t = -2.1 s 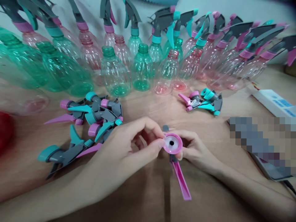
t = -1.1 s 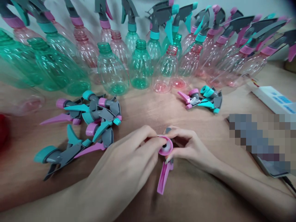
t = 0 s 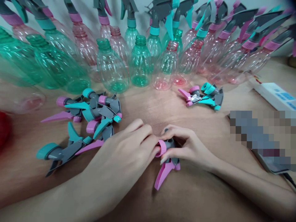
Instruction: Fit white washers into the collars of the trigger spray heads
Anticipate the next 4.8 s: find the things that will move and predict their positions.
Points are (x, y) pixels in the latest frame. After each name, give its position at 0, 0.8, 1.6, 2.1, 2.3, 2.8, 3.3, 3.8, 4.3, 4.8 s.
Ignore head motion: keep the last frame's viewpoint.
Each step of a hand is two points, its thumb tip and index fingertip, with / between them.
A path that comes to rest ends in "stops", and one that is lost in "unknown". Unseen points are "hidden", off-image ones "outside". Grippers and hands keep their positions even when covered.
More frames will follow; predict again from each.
pink and grey trigger spray head: (168, 157) (173, 147) (178, 165) (176, 165) (175, 165) (174, 163) (172, 160) (166, 155) (129, 121) (110, 105)
white ring washer: (164, 140) (163, 135) (171, 154) (169, 154) (168, 155) (166, 154) (162, 149) (158, 145) hidden hidden
left hand: (146, 149)/(148, 157) (150, 144)/(164, 146) (165, 150)/(167, 156) (160, 153)/(163, 157) (159, 152)/(162, 155) (151, 155)/(152, 161) (157, 151)/(156, 157) (151, 161)/(150, 170) outside/(143, 218) unknown
right hand: (160, 163)/(158, 146) (169, 147)/(168, 136) (178, 171)/(169, 150) (174, 171)/(169, 150) (171, 170)/(168, 148) (169, 173)/(167, 151) (167, 169)/(167, 148) (158, 157)/(159, 145) (114, 114)/(122, 113) (96, 109)/(111, 101)

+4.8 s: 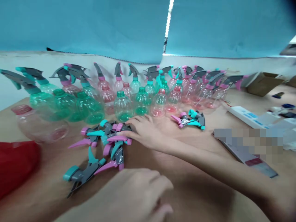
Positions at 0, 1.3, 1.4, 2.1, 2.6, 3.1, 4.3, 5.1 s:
pink and grey trigger spray head: (126, 130) hidden hidden (137, 134) stops
pink and grey trigger spray head: (182, 120) (170, 131) (166, 136) (151, 161) (151, 160) (152, 158) (152, 163) (152, 159)
white ring washer: hidden (165, 126) (160, 134) (143, 157) hidden hidden hidden hidden
right hand: (120, 133)/(126, 128) (167, 130)/(165, 125) (162, 138)/(159, 131) (144, 170)/(143, 156) (145, 167)/(143, 156) (146, 165)/(145, 154) (145, 164)/(147, 157) (145, 161)/(149, 152)

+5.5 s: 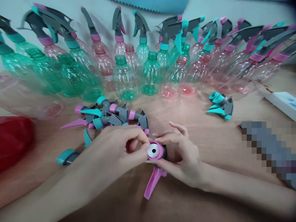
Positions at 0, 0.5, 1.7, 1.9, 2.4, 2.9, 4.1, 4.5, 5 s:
pink and grey trigger spray head: (158, 158) (158, 162) (159, 166) (158, 165) (158, 165) (154, 119) (158, 115) stops
teal and grey trigger spray head: (226, 107) (226, 107) (226, 107) (226, 107) (226, 107) (226, 107) (217, 118) (186, 168) (161, 173)
white ring washer: (154, 150) (157, 154) (158, 156) (157, 156) hidden hidden hidden hidden hidden
white ring washer: hidden hidden hidden hidden hidden hidden (202, 110) (167, 152) hidden
left hand: (145, 148)/(136, 157) (147, 155)/(154, 156) (150, 159)/(140, 172) (146, 159)/(142, 167) (148, 156)/(150, 165) (146, 141)/(151, 141) (176, 151)/(180, 157) (169, 155)/(170, 142) (152, 162)/(152, 151)
right hand: (150, 161)/(158, 146) (152, 163)/(159, 147) (155, 163)/(161, 145) (153, 164)/(160, 145) (150, 164)/(154, 147) (146, 119)/(147, 113) (206, 115)/(206, 111) (173, 162)/(165, 149) (154, 173)/(148, 156)

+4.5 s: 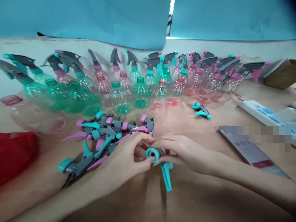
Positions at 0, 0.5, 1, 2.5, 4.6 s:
teal and grey trigger spray head: (160, 162) (145, 168) (144, 172) (147, 160) (150, 165)
white ring washer: (153, 155) hidden hidden (141, 156) (144, 158)
left hand: (153, 157)/(154, 146) (140, 165)/(141, 155) (131, 170)/(141, 160) (129, 155)/(128, 161) (136, 156)/(138, 169)
right hand: (157, 163)/(152, 153) (141, 173)/(138, 160) (141, 178)/(138, 165) (146, 160)/(146, 149) (147, 165)/(144, 154)

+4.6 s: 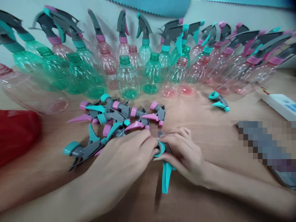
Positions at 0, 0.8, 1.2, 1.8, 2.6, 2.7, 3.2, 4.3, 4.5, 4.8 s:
teal and grey trigger spray head: (164, 157) (149, 144) (145, 137) (138, 126) stops
teal and grey trigger spray head: (220, 101) (220, 101) (220, 101) (218, 98) (205, 146) (204, 149) (168, 154) (168, 162) stops
white ring washer: (158, 149) (144, 136) hidden hidden hidden hidden hidden hidden hidden hidden
white ring washer: hidden hidden hidden hidden hidden (185, 139) (161, 146) (160, 153) (160, 156) (162, 155)
left hand: (150, 146)/(150, 159) (141, 129)/(146, 132) (128, 117)/(132, 115) (168, 151)/(181, 156) (190, 132)/(188, 130) (188, 132)/(185, 130) (159, 142)/(160, 139) (158, 156)/(163, 150) (156, 157)/(163, 150) (161, 155)/(163, 146)
right hand: (161, 157)/(158, 144) (142, 145)/(145, 132) (142, 122)/(144, 114) (212, 94)/(214, 96) (186, 147)/(185, 135) (184, 151)/(182, 136) (159, 161)/(159, 142) (161, 165)/(156, 149) (162, 165)/(157, 151) (163, 165)/(160, 149)

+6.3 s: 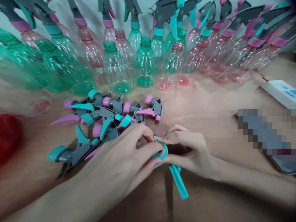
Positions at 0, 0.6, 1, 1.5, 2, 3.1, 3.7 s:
teal and grey trigger spray head: (166, 158) (165, 161) (164, 162) (165, 164) (166, 166) (170, 150) (168, 155)
white ring washer: (160, 151) (159, 155) (158, 156) (158, 159) hidden hidden (164, 147)
left hand: (147, 156)/(157, 157) (150, 151)/(157, 155) (141, 160)/(145, 160) (146, 157)/(150, 165) (147, 157)/(149, 171) unknown
right hand: (159, 166)/(159, 148) (159, 169)/(158, 151) (159, 170)/(158, 153) (158, 172)/(159, 158) (156, 175)/(154, 159) (164, 156)/(165, 136) (161, 162)/(163, 141)

